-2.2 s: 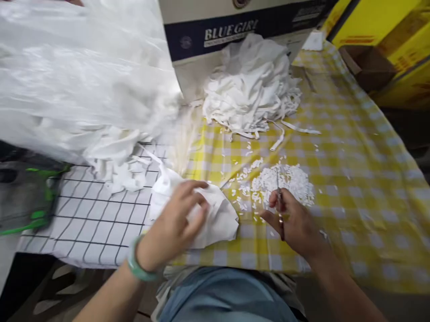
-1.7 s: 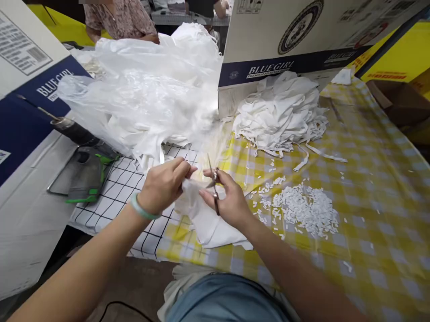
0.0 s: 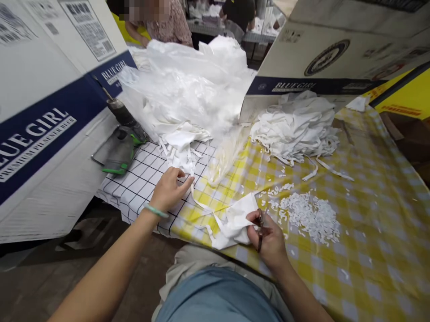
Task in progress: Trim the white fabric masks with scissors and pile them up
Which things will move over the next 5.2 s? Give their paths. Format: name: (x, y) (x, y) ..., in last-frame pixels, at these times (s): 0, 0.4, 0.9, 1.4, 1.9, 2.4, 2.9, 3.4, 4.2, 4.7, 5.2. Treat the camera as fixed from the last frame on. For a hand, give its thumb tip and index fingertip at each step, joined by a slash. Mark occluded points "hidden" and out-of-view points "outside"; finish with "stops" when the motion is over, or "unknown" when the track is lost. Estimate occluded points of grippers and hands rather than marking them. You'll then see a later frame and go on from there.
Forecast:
metal scissors: (261, 229) (225, 173) (184, 153) (190, 153) (190, 156) (196, 156) (198, 157) (199, 156) (233, 192) (250, 204) (254, 209)
white fabric mask: (234, 221) (233, 227) (224, 221) (222, 221) (222, 222) (224, 223) (223, 222) (223, 222) (223, 224) (226, 222) (237, 232)
left hand: (194, 182)/(189, 182) (192, 172)/(188, 174) (183, 173)/(185, 180) (182, 170)/(185, 177) (182, 173)/(182, 180) (183, 174)/(183, 177) (182, 172)/(181, 175) (186, 171)/(185, 175) (205, 197)/(206, 202) (221, 210)/(225, 218) (241, 196)/(244, 208)
right hand: (247, 226)/(248, 220) (215, 178)/(218, 175) (178, 163)/(184, 164) (179, 163)/(184, 163) (185, 169)/(189, 167) (185, 169)/(191, 167) (186, 168)/(191, 165) (186, 168)/(192, 165) (215, 205)/(220, 196) (233, 205)/(232, 201) (234, 215)/(239, 214)

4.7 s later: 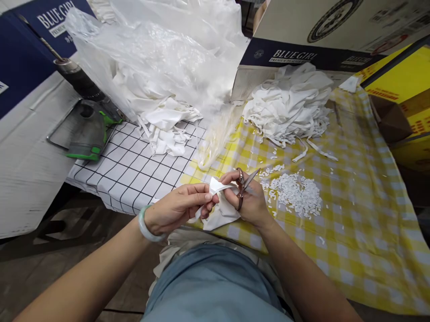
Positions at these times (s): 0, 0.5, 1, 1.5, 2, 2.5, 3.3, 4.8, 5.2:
metal scissors: (243, 187) (248, 192) (262, 204) (263, 203) (270, 209) (222, 217) (273, 136) (198, 123) (280, 220)
white fabric mask: (218, 206) (220, 218) (237, 224) (239, 225) (239, 220) (223, 195) (303, 91) stops
white fabric mask: hidden hidden hidden hidden hidden hidden hidden (194, 155) (226, 183)
left hand: (214, 194)/(217, 202) (235, 179)/(237, 191) (258, 190)/(258, 203) (263, 192)/(268, 202) (277, 196)/(276, 208) (210, 217)/(219, 197) (285, 141)/(281, 145) (196, 175)/(200, 174) (203, 181)/(211, 175)
right hand: (226, 189)/(225, 184) (227, 198)/(232, 197) (249, 214)/(268, 218) (252, 213)/(268, 218) (262, 212)/(278, 226) (227, 226)/(231, 214) (271, 151)/(264, 150) (204, 134)/(204, 128) (254, 214)/(265, 219)

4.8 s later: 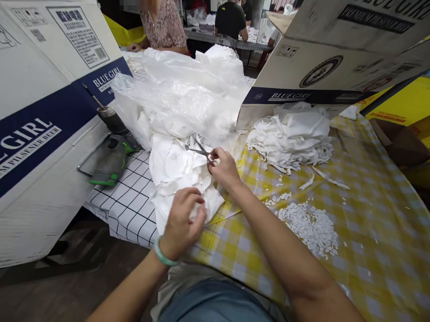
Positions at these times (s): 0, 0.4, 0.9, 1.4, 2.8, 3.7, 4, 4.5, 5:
metal scissors: (206, 154) (289, 262) (310, 269) (345, 226) (261, 216) (284, 240) (285, 241) (288, 240) (318, 242)
white fabric mask: (200, 183) (230, 214) (249, 223) (233, 235) (247, 252) (253, 223) (257, 222) (261, 222) (280, 247)
left hand: (202, 205)/(205, 204) (208, 210)/(216, 205) (237, 186)/(238, 187) (219, 175)/(209, 182) (250, 204)/(254, 223) (279, 224)/(283, 239) (282, 225)/(285, 242) (289, 225)/(292, 240) (284, 211)/(281, 228)
right hand: (210, 163)/(211, 158) (260, 252)/(272, 259) (281, 259)/(292, 267) (285, 220)/(295, 220) (243, 217)/(247, 214) (274, 250)/(293, 259) (274, 248)/(295, 260) (280, 243)/(297, 262) (296, 240)/(303, 242)

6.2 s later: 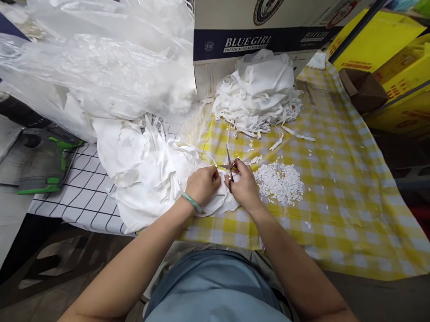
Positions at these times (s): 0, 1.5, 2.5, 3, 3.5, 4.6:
metal scissors: (230, 167) (206, 177) (236, 196) (249, 202) (249, 202) (196, 188)
white fabric mask: (218, 195) (205, 199) (203, 175) (206, 173) (208, 173) (191, 199)
left hand: (219, 178)/(216, 181) (194, 196)/(195, 193) (222, 181)/(228, 195) (240, 186)/(242, 202) (243, 190)/(245, 204) (175, 206)/(169, 198)
right hand: (228, 177)/(227, 168) (206, 186)/(204, 181) (221, 209)/(232, 206) (236, 212)/(255, 216) (237, 211)/(255, 216) (202, 190)/(198, 181)

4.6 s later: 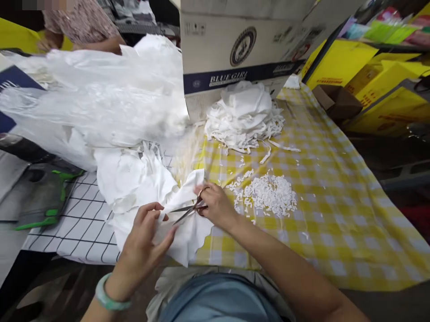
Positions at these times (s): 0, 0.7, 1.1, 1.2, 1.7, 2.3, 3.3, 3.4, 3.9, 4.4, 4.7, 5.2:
metal scissors: (192, 207) (288, 113) (238, 189) (228, 194) (214, 190) (217, 199) (216, 191) (219, 191) (198, 193) (235, 208) (232, 222) (231, 222)
white fabric mask: (188, 219) (241, 111) (238, 105) stops
white fabric mask: (144, 197) (144, 197) (144, 197) (144, 197) (150, 210) (170, 203) (197, 228) (197, 228) (193, 238) (205, 230) (216, 231) (218, 232)
left hand: (171, 229)/(165, 221) (243, 109)/(245, 94) (237, 193)/(241, 186) (226, 201)/(225, 187) (197, 234)/(201, 240) (165, 164)/(170, 168) (191, 217)/(187, 236) (190, 220)/(188, 233) (198, 231)/(200, 244) (206, 205)/(213, 214) (218, 209)/(218, 223) (220, 212)/(222, 224)
right hand: (198, 209)/(193, 200) (268, 102)/(265, 111) (227, 196)/(226, 199) (223, 201)/(226, 203) (197, 201)/(207, 199) (197, 211)/(208, 202) (202, 200)/(210, 197) (201, 203)/(208, 198) (186, 212)/(194, 206) (219, 219)/(230, 216) (223, 240)/(241, 235) (224, 240)/(242, 235)

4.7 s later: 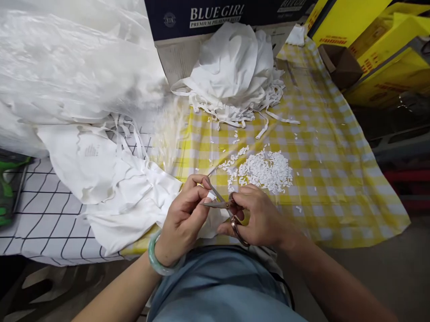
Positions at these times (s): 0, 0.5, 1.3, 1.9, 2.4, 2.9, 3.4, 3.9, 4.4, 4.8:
metal scissors: (227, 206) (226, 206) (235, 205) (265, 181) (210, 176) (214, 181) (208, 177) (220, 190) (242, 154) hidden
white fabric mask: (210, 220) (214, 219) (222, 214) (206, 218) hidden (135, 222) (156, 206) (160, 206) (119, 184) hidden
left hand: (211, 196)/(211, 211) (213, 199)/(216, 211) (223, 198)/(229, 207) (215, 184)/(216, 198) (159, 176)/(164, 195) (129, 164)/(144, 156) (145, 180)/(147, 182) (138, 150)/(141, 138) (74, 148)/(74, 142) (138, 194)/(135, 173)
right hand: (217, 227)/(238, 219) (219, 226)/(238, 219) (226, 219)/(250, 220) (245, 190)/(253, 192) (183, 191)/(204, 178) (188, 189)/(205, 182) (198, 184)/(203, 175) (210, 196)/(215, 189) (203, 161)/(220, 158) unknown

